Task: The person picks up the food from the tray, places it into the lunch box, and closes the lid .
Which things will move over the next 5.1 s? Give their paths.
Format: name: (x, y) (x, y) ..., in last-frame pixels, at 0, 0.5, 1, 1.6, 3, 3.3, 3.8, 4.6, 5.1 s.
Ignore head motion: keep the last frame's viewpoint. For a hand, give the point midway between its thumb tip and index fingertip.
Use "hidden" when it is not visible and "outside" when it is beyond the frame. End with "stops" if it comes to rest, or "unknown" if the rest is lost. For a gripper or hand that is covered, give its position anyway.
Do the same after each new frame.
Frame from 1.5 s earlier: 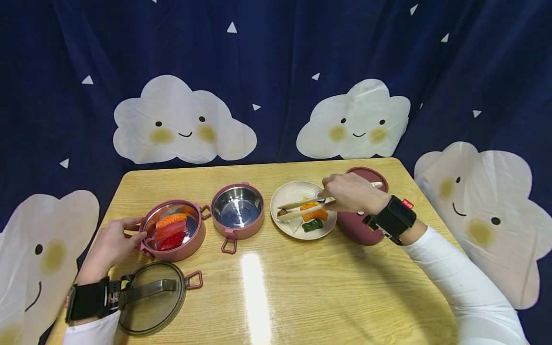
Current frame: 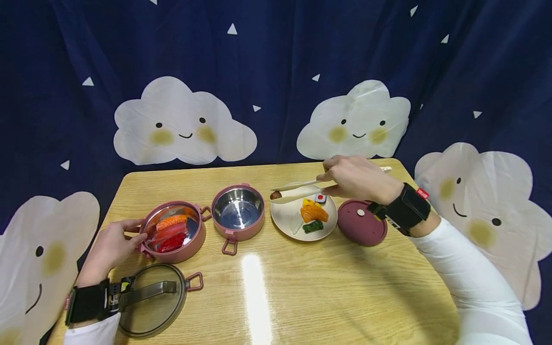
cream tongs: (310, 187) (288, 187) (267, 188) (241, 193) (199, 210) (197, 211) (196, 214) (202, 208) (217, 197)
brown meatball: (276, 196) (252, 195) (229, 199) (206, 207) hidden hidden hidden hidden hidden
right hand: (323, 190) (301, 187) (280, 188) (258, 194) (211, 198) (208, 195) (206, 196) (216, 198) (235, 194)

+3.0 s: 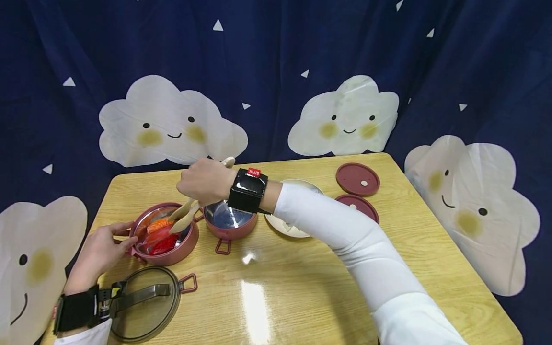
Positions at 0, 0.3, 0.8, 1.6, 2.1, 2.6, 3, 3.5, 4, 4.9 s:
cream tongs: (189, 211) (187, 212) (186, 214) (192, 208) (207, 197) (235, 186) (262, 184) (289, 189) (308, 195) (323, 199)
left hand: (138, 231) (138, 232) (138, 231) (137, 231) (137, 231) (138, 231) (138, 231) (129, 225) (163, 212) (209, 207)
right hand: (201, 198) (198, 195) (196, 196) (206, 198) (226, 193) (250, 182) (276, 182) (302, 189) (322, 195) (335, 200)

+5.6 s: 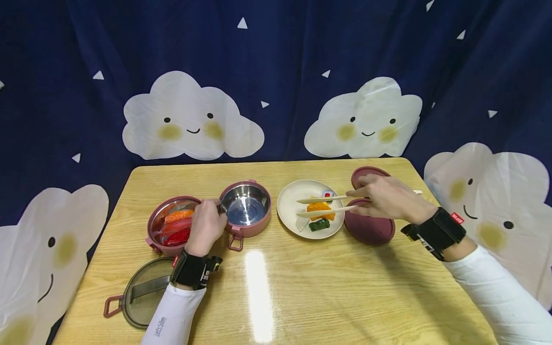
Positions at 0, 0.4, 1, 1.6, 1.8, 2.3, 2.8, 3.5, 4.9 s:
cream tongs: (339, 204) (341, 205) (336, 203) (331, 202) (330, 203) (327, 202) (328, 201) (330, 199) (313, 182)
white sushi piece: (302, 223) (302, 223) (302, 223) (302, 223) (302, 223) (300, 220) (301, 219) (300, 217) (275, 194)
right hand: (351, 204) (355, 204) (348, 202) (343, 201) (344, 201) (340, 199) (340, 200) (343, 200) (327, 183)

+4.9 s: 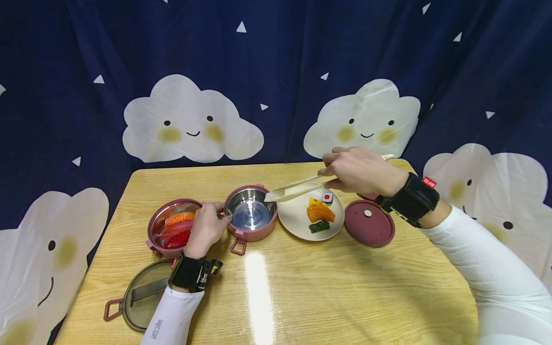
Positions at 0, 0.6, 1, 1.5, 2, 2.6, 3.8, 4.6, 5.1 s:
cream tongs: (312, 183) (288, 183) (276, 189) (270, 196) (267, 195) (269, 194) (332, 189) (352, 201) (353, 203)
white sushi piece: (274, 196) (251, 196) (246, 203) (244, 207) stops
right hand: (326, 184) (301, 184) (291, 190) (286, 193) (282, 193) (283, 191) (345, 191) (367, 203) (366, 206)

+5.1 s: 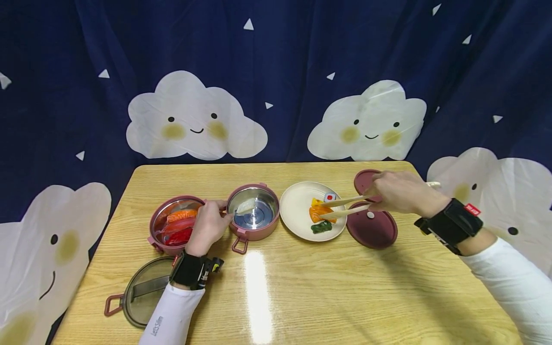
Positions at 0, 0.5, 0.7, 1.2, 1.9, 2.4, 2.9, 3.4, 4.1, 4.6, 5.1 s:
cream tongs: (357, 204) (355, 204) (353, 203) (346, 203) (342, 201) (338, 201) (338, 201) (338, 195) (330, 180) (306, 181) (288, 192)
orange salmon sushi piece: (322, 213) (321, 213) (317, 213) (311, 213) (308, 213) (307, 212) (305, 212) (303, 205) (291, 192) (269, 196) (256, 209)
right hand: (370, 207) (373, 208) (369, 209) (361, 207) (355, 204) (350, 203) (352, 204) (355, 198) (347, 182) (324, 183) (306, 192)

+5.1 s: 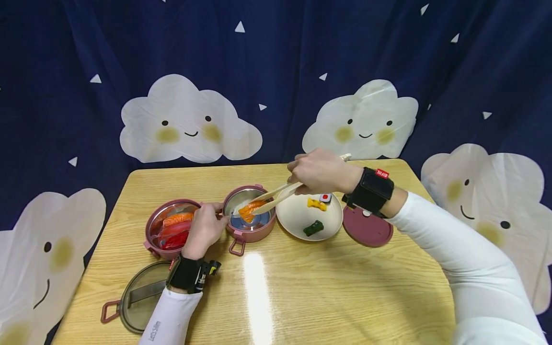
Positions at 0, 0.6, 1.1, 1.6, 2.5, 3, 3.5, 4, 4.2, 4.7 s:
cream tongs: (283, 193) (270, 201) (268, 202) (269, 200) (286, 192) (315, 186) (333, 193) (340, 205) (341, 208) (341, 210)
orange salmon sushi piece: (251, 211) (243, 218) stops
right hand: (300, 192) (286, 201) (282, 201) (282, 200) (300, 192) (329, 186) (348, 193) (353, 206) (351, 208) (352, 210)

